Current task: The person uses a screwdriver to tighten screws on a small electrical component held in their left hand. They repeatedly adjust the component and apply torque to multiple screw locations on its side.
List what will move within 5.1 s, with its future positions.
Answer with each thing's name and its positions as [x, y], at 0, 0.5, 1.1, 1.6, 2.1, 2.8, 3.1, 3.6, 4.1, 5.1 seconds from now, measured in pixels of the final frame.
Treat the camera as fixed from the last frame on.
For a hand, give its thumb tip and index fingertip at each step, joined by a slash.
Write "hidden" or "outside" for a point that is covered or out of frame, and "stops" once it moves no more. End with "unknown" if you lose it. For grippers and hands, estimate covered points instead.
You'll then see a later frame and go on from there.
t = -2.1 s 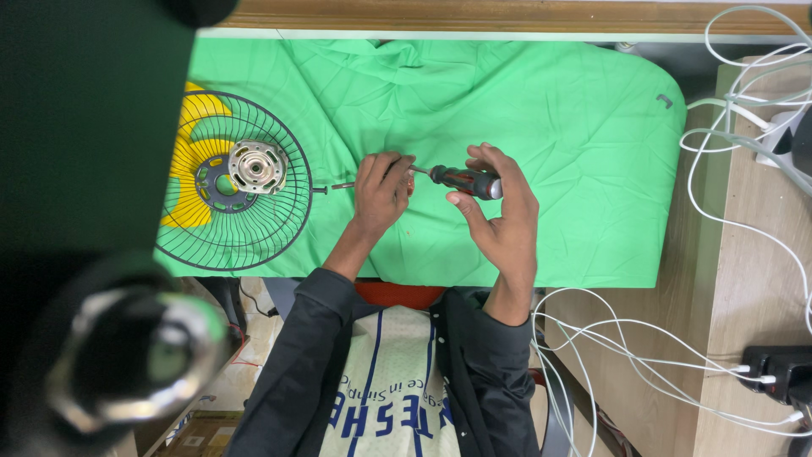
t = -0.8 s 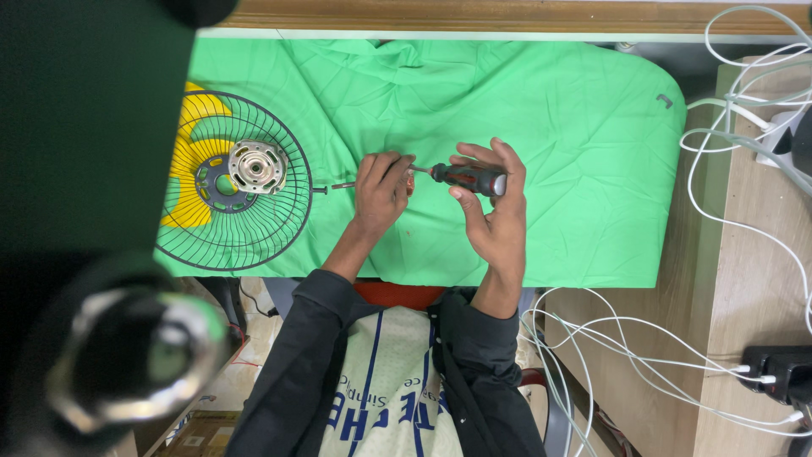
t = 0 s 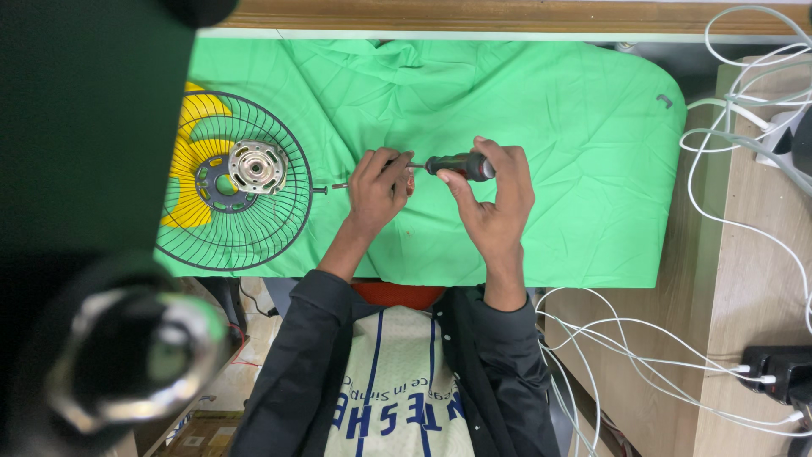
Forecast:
black and red screwdriver: [448, 165] [444, 170] [457, 163] [464, 180] [463, 171] [468, 174] [468, 207] [480, 195] [467, 187] [446, 193]
left hand: [400, 169]/[410, 152] [415, 180]/[400, 153] [415, 184]/[400, 156] [407, 187]/[407, 163] [405, 199]/[408, 174] [407, 195]/[407, 175] [407, 196]/[407, 176] [406, 194]/[407, 173] [407, 192]/[403, 166] [405, 192]/[401, 166]
right hand: [442, 172]/[481, 138] [433, 172]/[477, 140] [462, 168]/[502, 131] [469, 187]/[513, 151] [479, 176]/[511, 132] [489, 174]/[524, 144] [488, 223]/[522, 205] [497, 212]/[533, 204] [424, 196]/[416, 170] [410, 185]/[419, 178]

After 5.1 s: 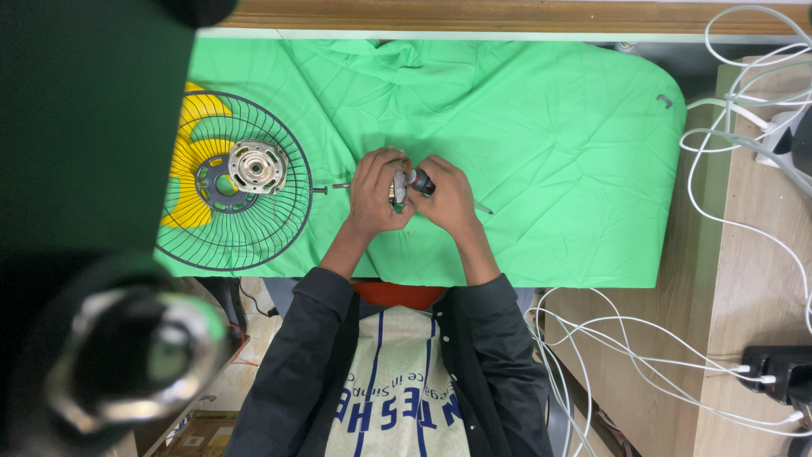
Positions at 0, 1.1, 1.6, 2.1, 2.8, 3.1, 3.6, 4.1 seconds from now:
black and red screwdriver: [447, 193] [455, 197] [473, 213] [462, 195] [456, 212] [434, 210] [442, 206] [450, 208]
right hand: [411, 185]/[420, 178] [440, 193]/[451, 152] [476, 184]/[445, 175] [466, 184]/[439, 173] [429, 200]/[438, 182] [430, 201]/[427, 180] [424, 199]/[426, 181] [424, 197]/[431, 178]

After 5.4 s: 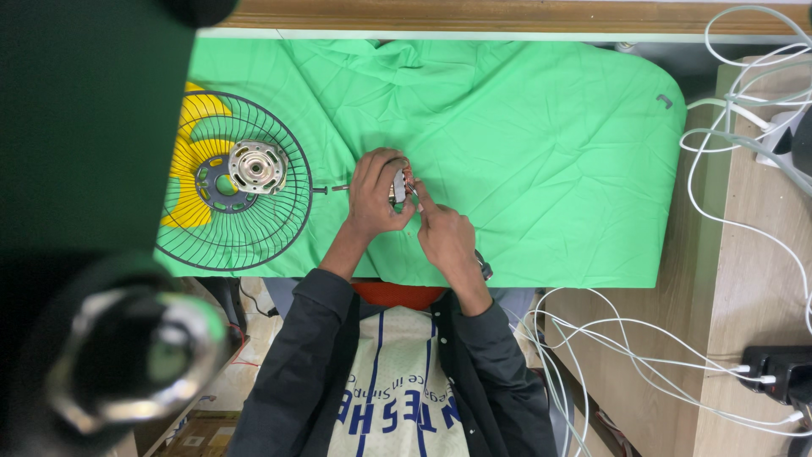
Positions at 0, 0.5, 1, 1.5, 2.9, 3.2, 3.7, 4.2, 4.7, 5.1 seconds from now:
black and red screwdriver: [449, 231] [443, 229] [443, 230] [459, 197] [473, 178] [488, 169] [504, 177] [501, 175] [486, 177] [469, 183]
left hand: [407, 196]/[405, 164] [409, 196]/[404, 167] [408, 194]/[403, 169] [406, 195]/[405, 175] [403, 195]/[402, 168] [404, 195]/[403, 174] [404, 194]/[401, 169] [404, 195]/[400, 169] [400, 194]/[394, 170] [394, 194]/[387, 167]
right hand: [423, 211]/[417, 179] [419, 205]/[415, 175] [419, 205]/[417, 178] [449, 182]/[447, 166] [436, 182]/[464, 157] [476, 167]/[485, 158] [482, 170]/[502, 161] [474, 169]/[495, 161] [452, 176]/[478, 163] [435, 186]/[461, 167]

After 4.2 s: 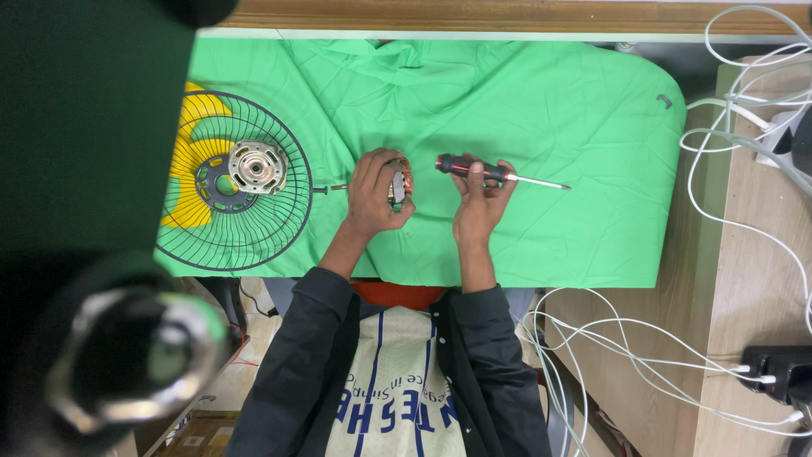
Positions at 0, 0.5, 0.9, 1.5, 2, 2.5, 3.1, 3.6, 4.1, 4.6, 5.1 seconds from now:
black and red screwdriver: [501, 174] [486, 176] [470, 182] [492, 174] [467, 141] [433, 100] [438, 103] [448, 106] [429, 116] [446, 169] [461, 186]
left hand: [404, 194]/[400, 169] [400, 194]/[395, 169] [394, 194]/[387, 166] [393, 192]/[383, 166] [391, 193]/[383, 164] [390, 197]/[382, 161] [388, 208]/[390, 170] [396, 214]/[399, 176] [397, 213]/[402, 178] [394, 202]/[390, 170] [405, 187]/[396, 157]
right hand: [475, 169]/[495, 161] [453, 175]/[479, 162] [435, 185]/[461, 167] [465, 169]/[485, 159] [439, 143]/[463, 124] [415, 137]/[440, 92] [422, 141]/[449, 96] [426, 148]/[459, 101] [415, 163]/[442, 118] [452, 183]/[474, 165] [472, 207]/[505, 186]

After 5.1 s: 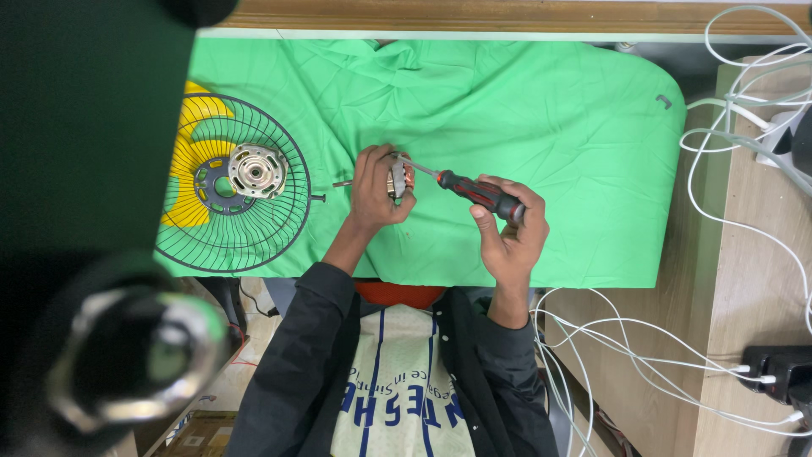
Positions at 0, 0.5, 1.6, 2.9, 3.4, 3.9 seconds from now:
black and red screwdriver: [461, 185] [443, 194] [433, 174] [428, 165] [426, 168] [428, 173]
right hand: [472, 206]/[504, 185] [454, 210]/[485, 181] [438, 178]/[462, 138] [432, 172]/[456, 136] [433, 175]/[456, 134] [417, 173]/[458, 147]

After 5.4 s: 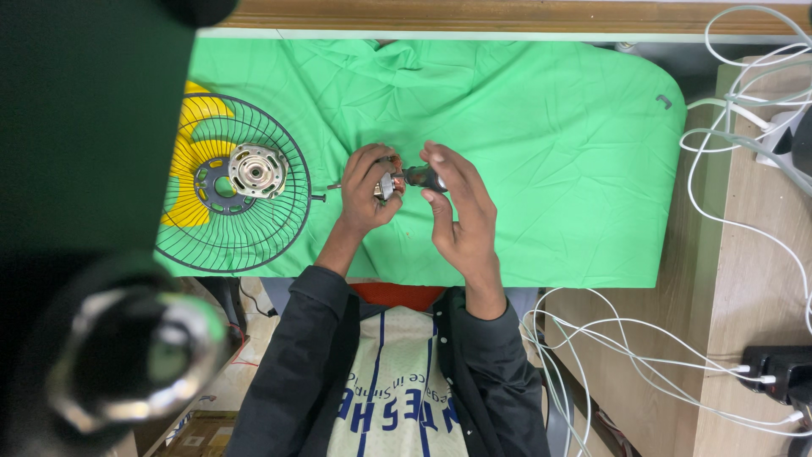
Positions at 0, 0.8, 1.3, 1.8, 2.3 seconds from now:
right hand: [426, 187]/[433, 156] [428, 183]/[433, 154] [427, 170]/[470, 142] [426, 173]/[467, 144] [419, 178]/[454, 147]

